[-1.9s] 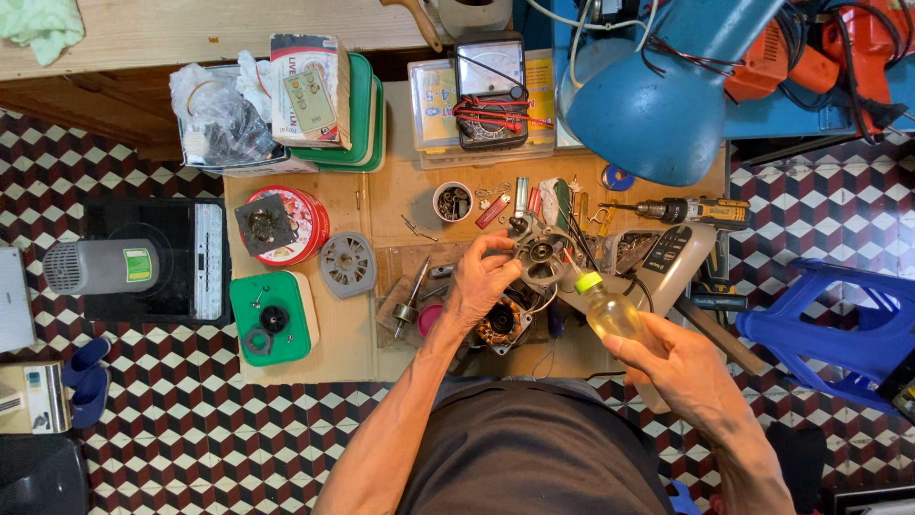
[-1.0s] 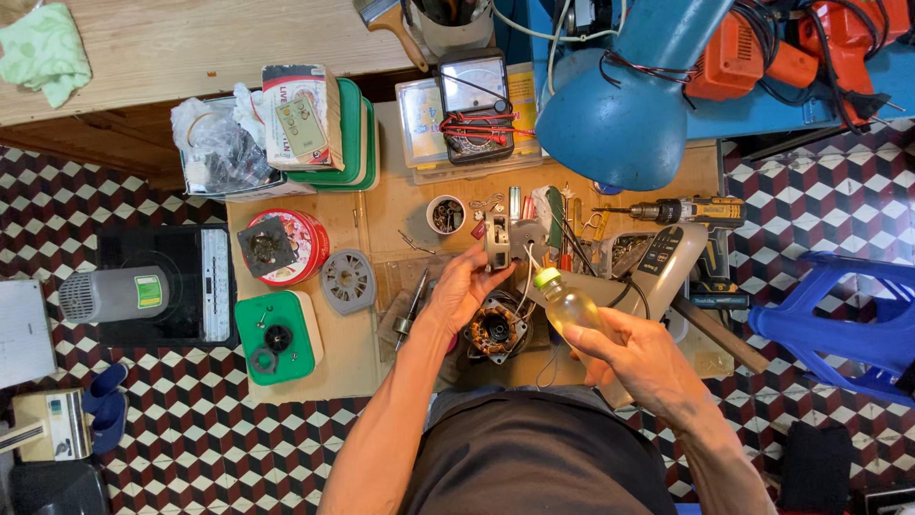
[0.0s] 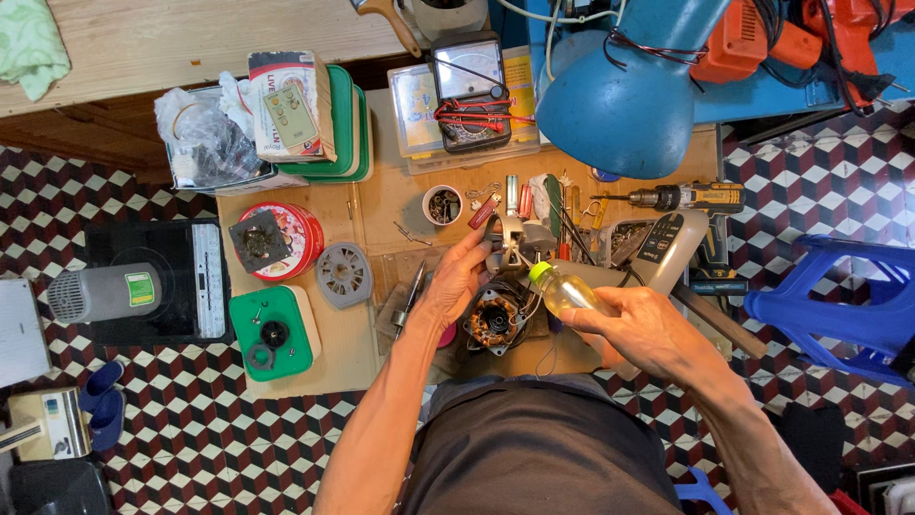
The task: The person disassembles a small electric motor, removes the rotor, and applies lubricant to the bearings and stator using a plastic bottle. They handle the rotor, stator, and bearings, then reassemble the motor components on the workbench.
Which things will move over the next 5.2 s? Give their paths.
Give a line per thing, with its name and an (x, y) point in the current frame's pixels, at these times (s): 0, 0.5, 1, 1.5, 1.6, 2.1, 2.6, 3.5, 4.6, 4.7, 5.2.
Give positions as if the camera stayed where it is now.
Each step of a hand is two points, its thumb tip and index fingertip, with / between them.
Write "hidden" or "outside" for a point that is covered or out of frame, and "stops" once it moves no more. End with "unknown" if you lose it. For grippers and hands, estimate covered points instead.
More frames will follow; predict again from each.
clear plastic oil bottle with green cap: (583, 308) (593, 300) (625, 274) (644, 247) (645, 250) (641, 252) (638, 252) (648, 252) (645, 253) (645, 253) (656, 249)
round metal motor end cover: (508, 242) (512, 244) (516, 240) (524, 241) stops
left hand: (488, 246)/(500, 226) (488, 247)/(498, 227) (496, 242)/(506, 219) (507, 249)/(517, 225) (507, 250)/(518, 226) (509, 253)/(522, 232) stops
right hand: (564, 311)/(586, 322) (572, 307)/(591, 292) (633, 287)/(649, 255) (590, 272)/(611, 250) (587, 268)/(600, 264) (584, 272)/(600, 250) (582, 270)/(599, 245) (588, 271)/(603, 246) (583, 270)/(600, 246) (583, 270)/(600, 246) (617, 253)/(621, 246)

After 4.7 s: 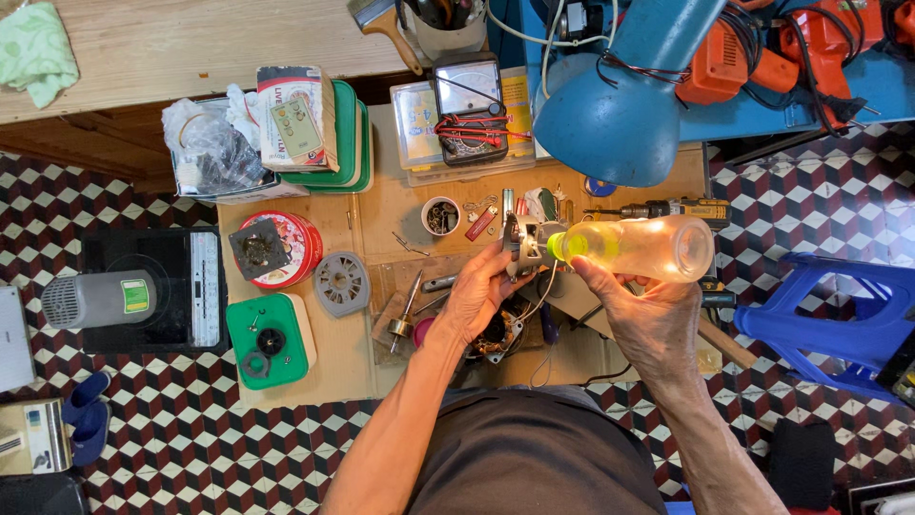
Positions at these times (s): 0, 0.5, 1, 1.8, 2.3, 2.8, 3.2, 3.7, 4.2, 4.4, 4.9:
clear plastic oil bottle with green cap: (638, 249) (649, 248) (672, 254) (674, 256) (671, 258) (668, 257) (663, 259) (654, 264) (654, 269) (664, 270) (672, 289)
round metal motor end cover: (523, 245) (521, 245) (519, 242) (523, 245) (524, 248) (524, 249) (524, 248) (523, 250) (523, 248) (525, 246) (536, 260)
left hand: (507, 252)/(521, 236) (505, 253)/(518, 238) (503, 251)/(517, 235) (508, 253)/(521, 237) (509, 255)/(525, 239) (510, 255)/(525, 241) (509, 254)/(522, 238) (507, 257)/(521, 239) (506, 252)/(519, 235) (510, 256)/(523, 238) (520, 267)/(534, 248)
right hand: (579, 266)/(595, 244) (611, 251)/(615, 246) (669, 249)/(653, 243) (680, 249)/(662, 242) (675, 252)/(654, 245) (668, 253)/(650, 246) (646, 259)/(643, 248) (639, 266)/(636, 254) (660, 264)/(643, 258) (672, 265)/(652, 259) (693, 288)/(657, 275)

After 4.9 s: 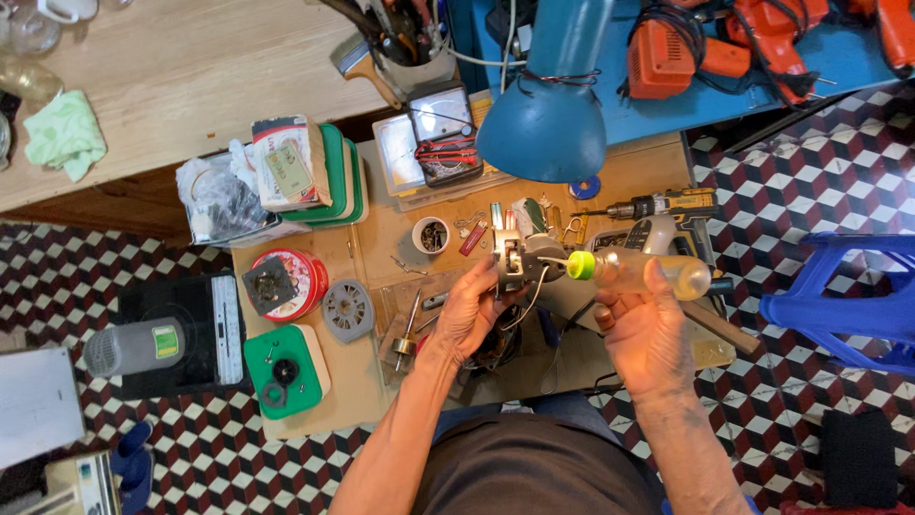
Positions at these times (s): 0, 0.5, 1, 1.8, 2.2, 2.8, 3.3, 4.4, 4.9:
clear plastic oil bottle with green cap: (640, 273) (616, 391) (574, 446) (569, 443) (563, 438) (576, 415) (569, 411) (566, 417) (560, 418)
round metal motor end cover: (512, 262) (494, 293) (478, 317) (485, 324) (479, 321) (496, 308) (487, 306) (478, 297) (475, 301)
left hand: (496, 270)/(510, 250) (475, 302)/(495, 283) (462, 326)/(483, 309) (461, 335)/(482, 320) (454, 332)/(474, 311) (467, 319)/(484, 303) (466, 324)/(479, 311) (459, 323)/(469, 310) (458, 330)/(467, 308)
right hand: (658, 269)/(627, 262) (636, 393)/(604, 376) (592, 457)/(565, 427) (587, 456)/(558, 419) (584, 451)/(555, 417) (591, 423)/(569, 390) (581, 420)/(562, 389) (580, 426)/(560, 393) (573, 426)/(552, 394)

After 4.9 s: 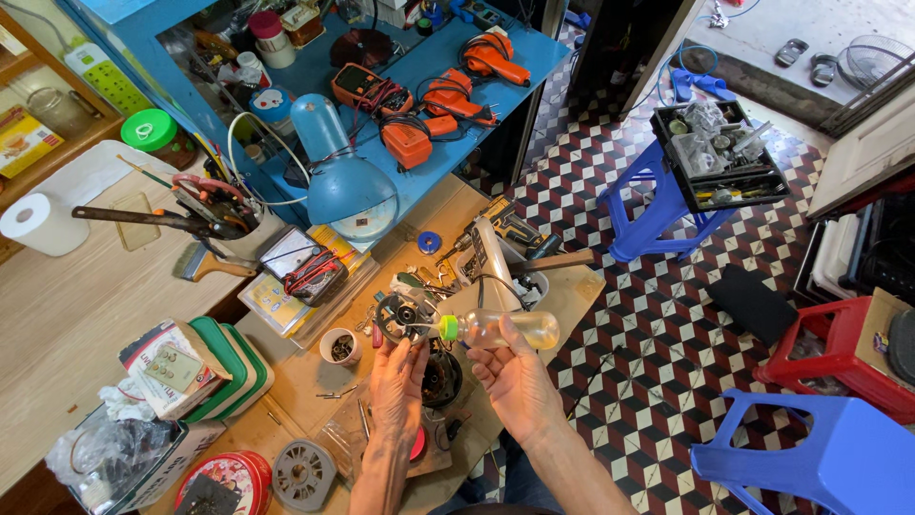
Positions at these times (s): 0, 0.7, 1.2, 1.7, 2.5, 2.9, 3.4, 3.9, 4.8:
clear plastic oil bottle with green cap: (502, 330) (497, 338) (494, 330) (481, 323) (479, 292) (474, 289) (472, 290) stops
round metal motor end cover: (402, 316) (404, 322) (403, 320) (394, 317) (393, 295) (397, 295) (401, 295) (398, 297) (379, 312)
left hand: (403, 343)/(400, 328) (405, 348)/(401, 333) (404, 344)/(400, 331) (399, 338)/(394, 325) (397, 316)/(392, 312) (398, 316)/(391, 312) (403, 319)/(395, 315) (400, 319)/(391, 315) (377, 329)/(363, 302)
right hand: (509, 323)/(489, 325) (507, 330)/(489, 335) (505, 323)/(486, 331) (490, 315)/(473, 323) (472, 290)/(470, 284) (457, 291)/(464, 280) (451, 294)/(462, 279) (448, 296)/(459, 280) (456, 289)/(455, 280)

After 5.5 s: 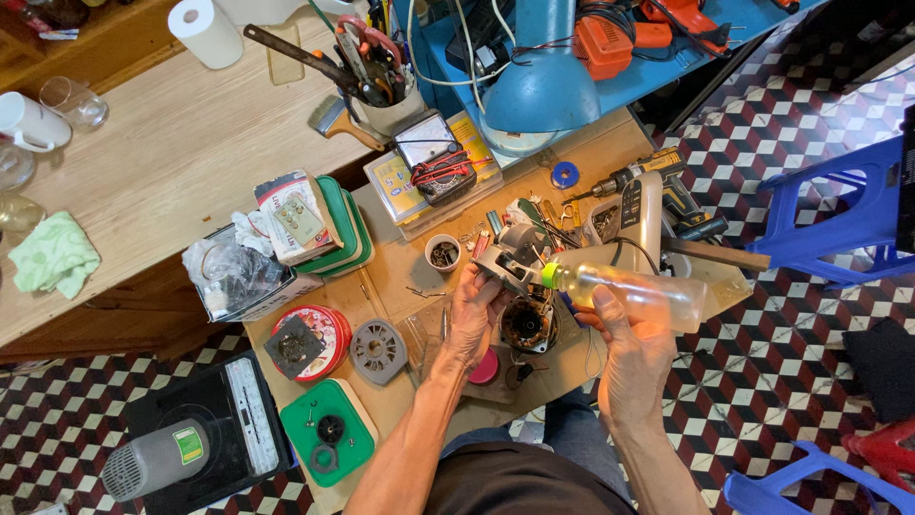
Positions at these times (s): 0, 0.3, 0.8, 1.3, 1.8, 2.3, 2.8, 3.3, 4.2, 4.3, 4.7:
clear plastic oil bottle with green cap: (628, 293) (624, 290) (626, 297) (647, 295) (623, 281) (640, 273) (610, 174) (594, 89) (549, 16) (550, 18) outside
round metal motor end cover: (509, 263) (509, 263) (510, 268) (508, 250) (520, 248) (498, 244) (469, 243) (482, 239) (482, 239) (482, 237) (494, 217)
left hand: (499, 277)/(497, 256) (502, 274)/(499, 255) (498, 280)/(498, 263) (506, 271)/(500, 254) (516, 271)/(506, 258) (495, 264)/(486, 245) (471, 265)/(466, 251) (486, 256)/(478, 241) (487, 250)/(474, 237) (486, 248)/(474, 236) (493, 233)/(484, 220)
right hand: (603, 296)/(612, 276) (597, 295)/(610, 275) (597, 300)/(611, 280) (622, 299)/(639, 272) (584, 283)/(617, 261) (623, 272)/(630, 254) (628, 145)/(581, 184) (609, 62)/(576, 82) outside/(529, 22) outside/(530, 25) outside/(579, 45)

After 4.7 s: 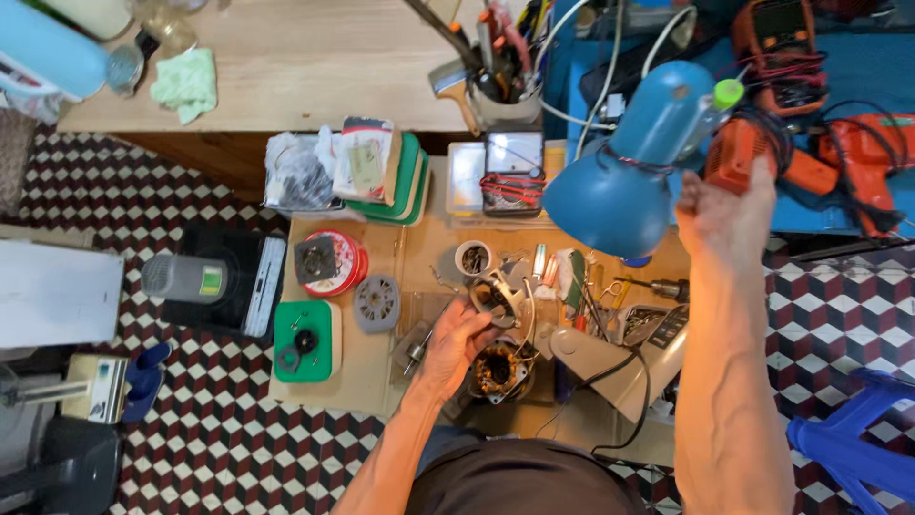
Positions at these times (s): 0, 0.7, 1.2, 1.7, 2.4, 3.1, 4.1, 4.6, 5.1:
round metal motor end cover: (495, 300) (455, 314) (470, 324) (484, 340) (561, 334) (560, 356) (572, 364) (533, 287) (498, 295)
motor rotor with steel shaft: (416, 351) (416, 351) (416, 351) (416, 351) (416, 351) (410, 360) (412, 348) (372, 334) (362, 378)
left hand: (483, 316)/(487, 296) (442, 337)/(452, 318) (449, 343)/(463, 325) (466, 343)/(487, 331) (397, 307)/(410, 297) (419, 365)/(400, 353) (404, 370)/(399, 337) (370, 350)/(358, 326) (369, 387)/(346, 370)
right hand: (766, 154)/(703, 174) (572, 413)/(572, 399) (528, 453)/(533, 437) (484, 386)/(518, 329) (544, 363)/(572, 338) (524, 373)/(565, 354) (540, 382)/(578, 362) (531, 316)/(545, 280) (508, 320)/(500, 282)

